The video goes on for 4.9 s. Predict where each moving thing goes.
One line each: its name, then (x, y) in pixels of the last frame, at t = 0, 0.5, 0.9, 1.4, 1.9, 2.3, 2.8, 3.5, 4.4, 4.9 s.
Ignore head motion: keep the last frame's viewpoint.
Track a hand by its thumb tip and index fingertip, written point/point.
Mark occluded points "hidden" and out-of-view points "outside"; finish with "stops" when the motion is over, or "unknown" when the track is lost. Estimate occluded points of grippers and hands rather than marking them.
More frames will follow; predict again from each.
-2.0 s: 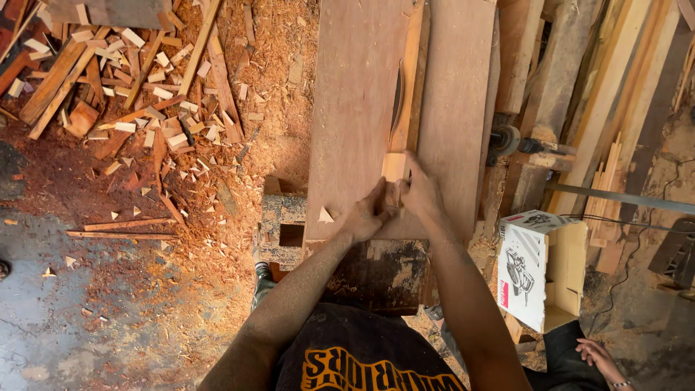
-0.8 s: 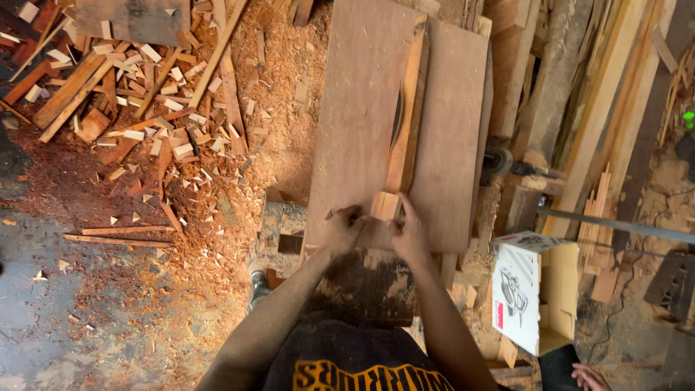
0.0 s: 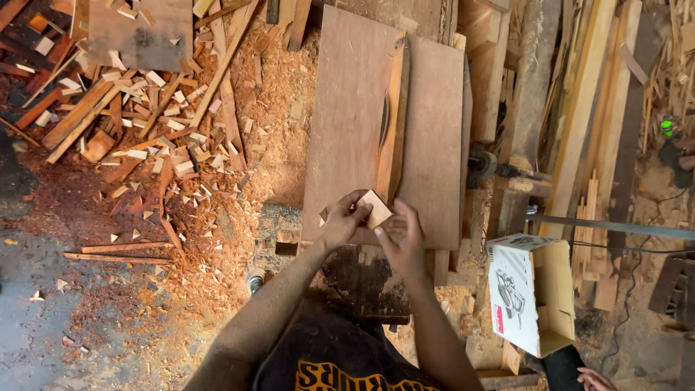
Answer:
wooden block with pyramid-cut tip: (372, 209) (377, 189) (382, 157) (387, 129) (391, 147) (384, 211) (382, 207) (378, 184) (385, 134) (383, 183)
small flat wooden push piece: hidden hidden (376, 187) (352, 201) (325, 232) hidden hidden hidden (372, 223) (367, 226)
left hand: (370, 205)/(373, 196) (360, 207)/(360, 195) (380, 195)/(366, 168) (357, 208)/(352, 193) (337, 226)/(336, 227) (367, 205)/(363, 204) (371, 210)/(374, 204) (372, 216)/(373, 194) (379, 231)/(377, 211) (357, 226)/(356, 220)
right hand: (375, 225)/(394, 199) (381, 205)/(389, 172) (388, 171)/(396, 141) (392, 139)/(402, 111) (396, 153)/(399, 126) (386, 228)/(400, 196) (378, 224)/(403, 197) (387, 197)/(391, 167) (393, 140)/(401, 115) (387, 189)/(394, 171)

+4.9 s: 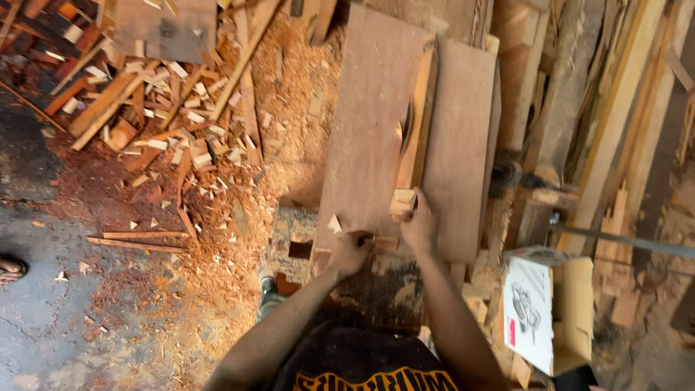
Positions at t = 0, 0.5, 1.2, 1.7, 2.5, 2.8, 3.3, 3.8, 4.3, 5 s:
wooden block with pyramid-cut tip: (403, 202) (398, 245) (397, 200) (403, 157) (394, 220) (374, 126) (338, 165) (356, 233) (305, 233) (548, 324)
small flat wooden push piece: (384, 244) hidden hidden (398, 205) (384, 246) (384, 246) (384, 246) (374, 256) (348, 264) hidden
left hand: (374, 243)/(373, 237) (388, 234)/(397, 234) (394, 234)/(392, 206) (398, 214)/(395, 189) (381, 209)/(385, 208) (361, 128)/(361, 127) (332, 152)/(332, 153) (339, 226)/(339, 224) (289, 246)/(289, 247) (320, 271)/(326, 255)
right hand: (407, 209)/(415, 191) (415, 249)/(420, 223) (400, 212)/(413, 185) (407, 167)/(421, 141) (403, 229)/(413, 197) (400, 253)/(411, 230) (404, 263)/(408, 247) (372, 259)/(384, 241) (341, 273)/(348, 252) (522, 329)/(512, 324)

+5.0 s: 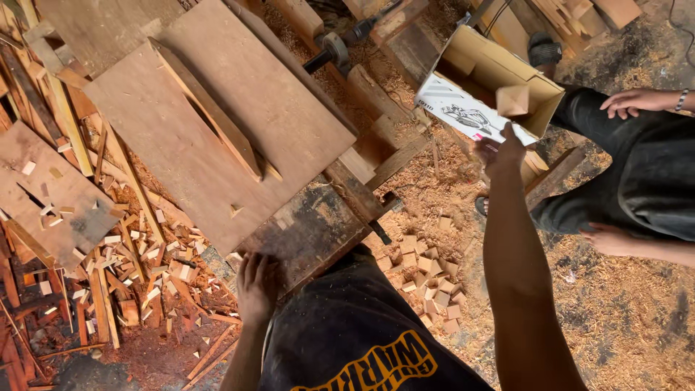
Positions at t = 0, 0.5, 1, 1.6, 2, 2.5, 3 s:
small square wooden block: hidden hidden (474, 280) (474, 280) (474, 280) (482, 218) (446, 220)
small square wooden block: hidden hidden (485, 292) (485, 292) (485, 292) (498, 234) (499, 243)
left hand: (277, 270)/(268, 256) (261, 326)/(238, 322) (311, 304)/(301, 287) (386, 267)/(378, 253) (433, 212)/(423, 195) (473, 227)/(458, 211) (422, 232)/(429, 207)
right hand: (496, 131)/(488, 135) (395, 294)/(396, 299) (438, 326)/(436, 329) (466, 351)/(462, 355) (474, 282)/(476, 283) (468, 237)/(486, 236) (473, 253)/(490, 242)

